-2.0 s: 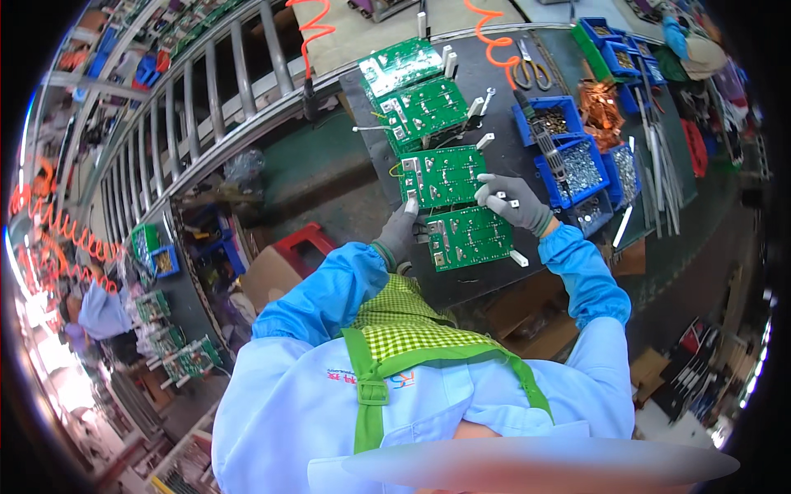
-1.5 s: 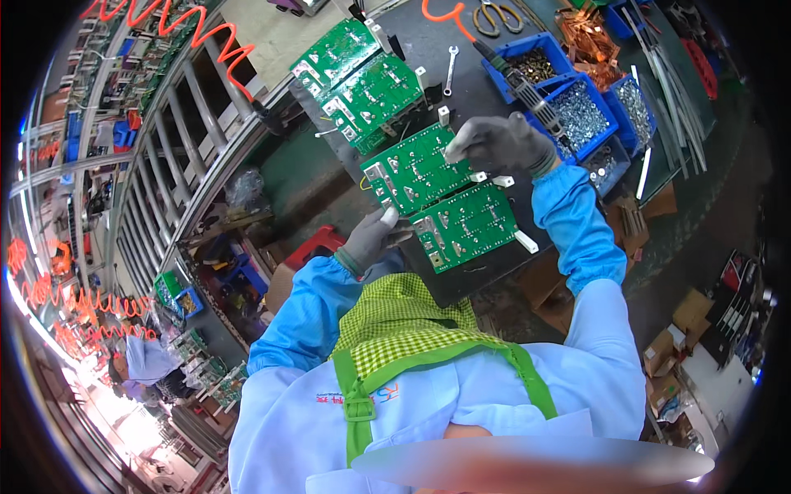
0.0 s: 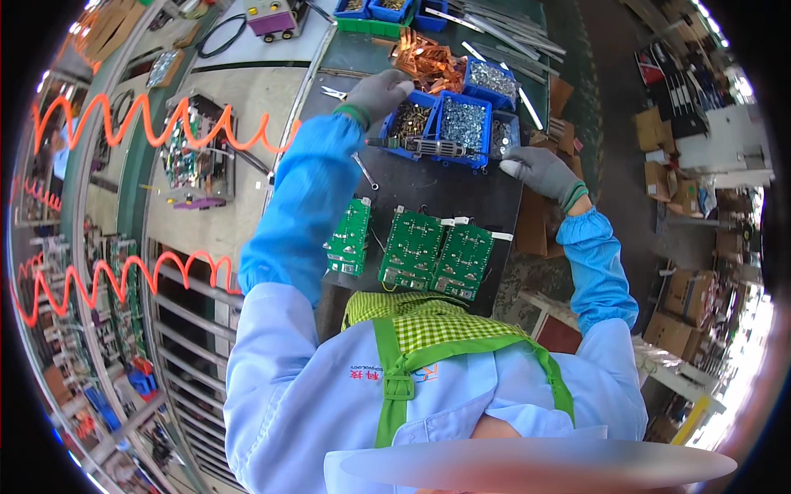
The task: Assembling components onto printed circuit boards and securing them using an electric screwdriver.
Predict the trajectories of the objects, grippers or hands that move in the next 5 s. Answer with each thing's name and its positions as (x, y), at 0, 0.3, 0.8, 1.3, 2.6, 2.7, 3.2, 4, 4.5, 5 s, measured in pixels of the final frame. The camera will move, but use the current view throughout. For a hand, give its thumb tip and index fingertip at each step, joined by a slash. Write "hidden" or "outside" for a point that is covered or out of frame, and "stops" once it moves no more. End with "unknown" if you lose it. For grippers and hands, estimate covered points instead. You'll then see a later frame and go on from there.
handful of brass bolts: hidden hidden hidden hidden hidden hidden (418, 107) (397, 135) (378, 223) (357, 249)
bunch of bent copper strips: hidden hidden hidden (433, 63) (431, 64) (428, 65) (432, 69) (454, 270) (450, 259) (450, 270)
left hand: (410, 86)/(400, 79) (408, 119)/(404, 113) (419, 126)/(419, 119) (430, 128)/(423, 126) (423, 114)/(423, 112) (420, 116)/(419, 113) (421, 104)/(425, 102) (388, 119)/(405, 110) (372, 202)/(384, 200) (355, 227)/(368, 221)
right hand: (507, 167)/(508, 159) (493, 159)/(498, 153) (463, 101)/(470, 93) (433, 72)/(432, 55) (429, 64)/(432, 58) (425, 63)/(428, 64) (432, 57)/(430, 60) (472, 288)/(469, 278) (461, 280)/(456, 262) (534, 265)/(539, 255)

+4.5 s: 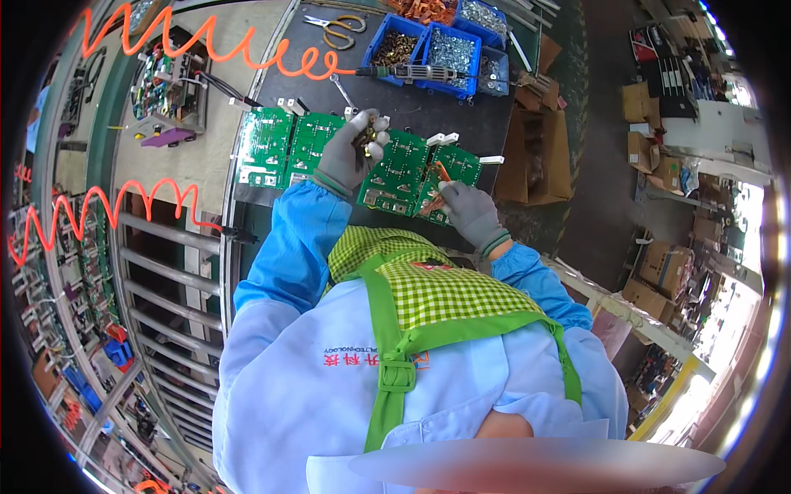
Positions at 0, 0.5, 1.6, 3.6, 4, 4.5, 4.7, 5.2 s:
handful of brass bolts: (366, 138) (342, 167) (358, 170) (306, 164) (316, 239) (289, 249) (265, 240) (255, 213)
bunch of shiny copper strips: hidden hidden hidden (459, 120) (398, 182) (395, 168) (399, 170) (402, 164)
left hand: (361, 116)/(374, 115) (340, 144)/(354, 139) (357, 150)/(369, 146) (291, 152)/(303, 140) (307, 228)/(309, 219) (271, 238)/(278, 223) (251, 226)/(257, 214) (245, 195)/(253, 189)
right hand: (450, 209)/(446, 189) (526, 200)/(531, 191) (521, 281)/(522, 284) (493, 95)/(494, 87) (425, 171)/(426, 169) (413, 156)/(423, 149) (419, 160)/(435, 147) (396, 180)/(394, 169)

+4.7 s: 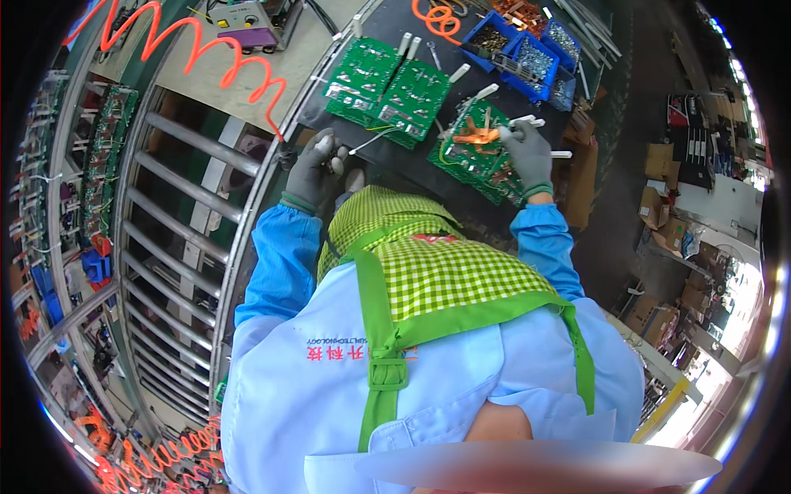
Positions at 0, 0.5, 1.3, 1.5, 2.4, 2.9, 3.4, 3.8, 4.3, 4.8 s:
handful of brass bolts: (331, 159) (319, 135) (340, 126) (337, 124) hidden hidden hidden hidden hidden hidden
bent copper strip: hidden hidden (392, 112) (387, 114) (353, 146) (343, 111) (334, 122) (322, 118) (313, 123) hidden
left hand: (323, 140)/(331, 132) (316, 113)/(324, 111) (337, 103)/(346, 105) (339, 102)/(346, 104) (336, 92)/(346, 105) (331, 98)/(348, 116) (333, 104)/(343, 105) (323, 114)/(329, 117) (313, 116)/(318, 121) (306, 118)/(311, 122)
right hand: (504, 130)/(515, 126) (472, 144)/(471, 135) (405, 104)/(397, 104) (396, 104)/(384, 103) (351, 124)/(351, 128) (342, 115)/(336, 131) (345, 129)/(347, 149) (568, 71)/(561, 71) (555, 93)/(555, 85) (557, 95)/(560, 92)

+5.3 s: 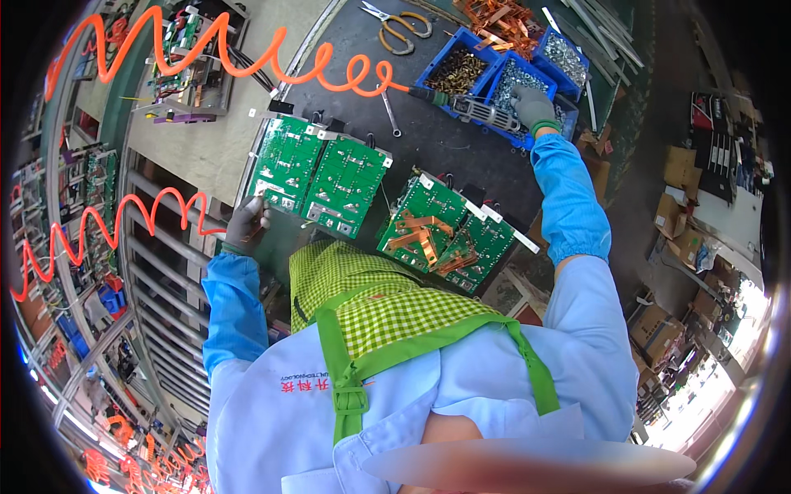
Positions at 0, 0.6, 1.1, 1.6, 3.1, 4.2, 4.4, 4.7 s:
handful of brass bolts: hidden hidden hidden hidden hidden (275, 238) (291, 251) (304, 232)
small silver nut and washer: hidden (326, 156) (270, 183) (278, 181) (275, 187) hidden hidden hidden
left hand: (255, 199)/(262, 202) (266, 192)/(277, 194) (274, 186)/(286, 183) (274, 185)/(284, 184) (280, 189)/(290, 180) (270, 224)/(282, 220) (288, 236)/(302, 230) (306, 217)/(313, 211)
right hand: (516, 102)/(515, 93) (337, 169)/(333, 151) (271, 181)/(274, 173) (278, 179)/(281, 171) (275, 186)/(278, 172) (381, 233)/(390, 213) (425, 224)/(426, 206) (430, 218)/(429, 206)

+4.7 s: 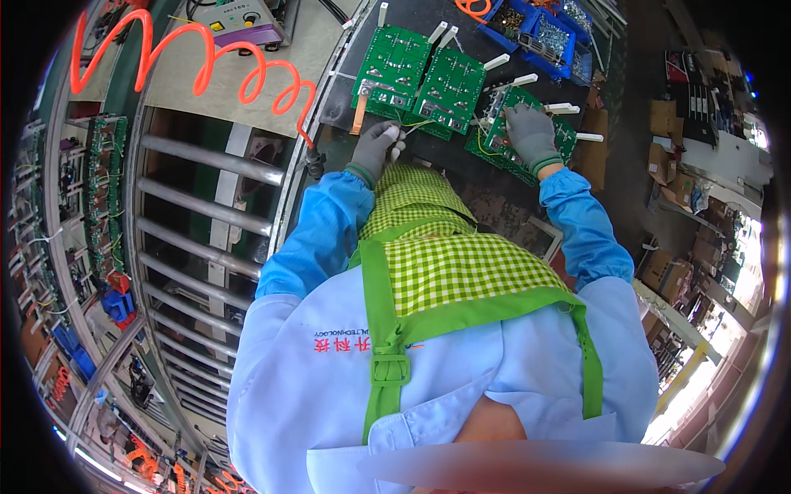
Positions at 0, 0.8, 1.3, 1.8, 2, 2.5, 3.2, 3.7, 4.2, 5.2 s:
bent copper strip: hidden (411, 124) (400, 119) (391, 128) (389, 132) (372, 146) (373, 145) (374, 143) (381, 141) (396, 117)
left hand: (396, 129)/(400, 126) (396, 110)/(397, 105) (393, 105)/(402, 107) (390, 108)/(398, 120) (385, 117)/(390, 121) (368, 128)/(373, 128) (371, 126)/(374, 128) (373, 122)/(377, 127) (380, 118)/(386, 121) (396, 104)/(401, 109)
right hand: (513, 123)/(510, 115) (426, 141)/(425, 133) (409, 140)/(408, 132) (587, 44)/(587, 35) (589, 62)/(589, 57) (566, 65)/(564, 61) (569, 68)/(569, 65) (549, 55)/(546, 53) (548, 52)/(547, 51) (416, 99)/(413, 92)

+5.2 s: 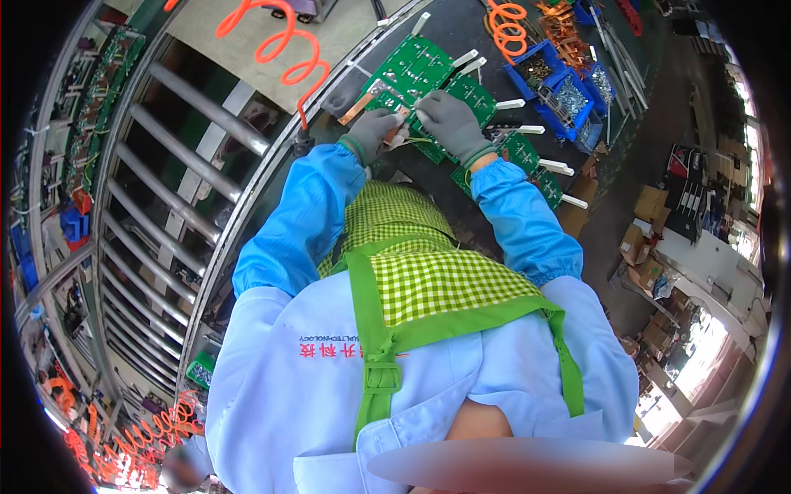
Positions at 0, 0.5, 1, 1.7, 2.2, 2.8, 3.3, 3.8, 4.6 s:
bent copper strip: (395, 127) (393, 132) (399, 129) (398, 133) (403, 132) (397, 134) (396, 135) (372, 132) (375, 127)
small silver nut and washer: (417, 109) (406, 109) (406, 109) (406, 113) (406, 113) (405, 116) (405, 114) (397, 112) (386, 109)
left hand: (400, 115)/(403, 121) (400, 116)/(404, 120) (403, 118)/(406, 121) (404, 119)/(406, 122) (403, 119)/(405, 122) (402, 121)/(407, 123) (401, 122)/(405, 124) (383, 119)/(390, 118) (381, 173)/(398, 169)
right hand: (421, 115)/(420, 108) (419, 118)/(409, 108) (410, 109)/(406, 96) (409, 115)/(410, 108) (405, 114)/(409, 107) (403, 117)/(406, 109) (400, 118)/(411, 109) (405, 147)/(416, 142) (496, 170)/(499, 166)

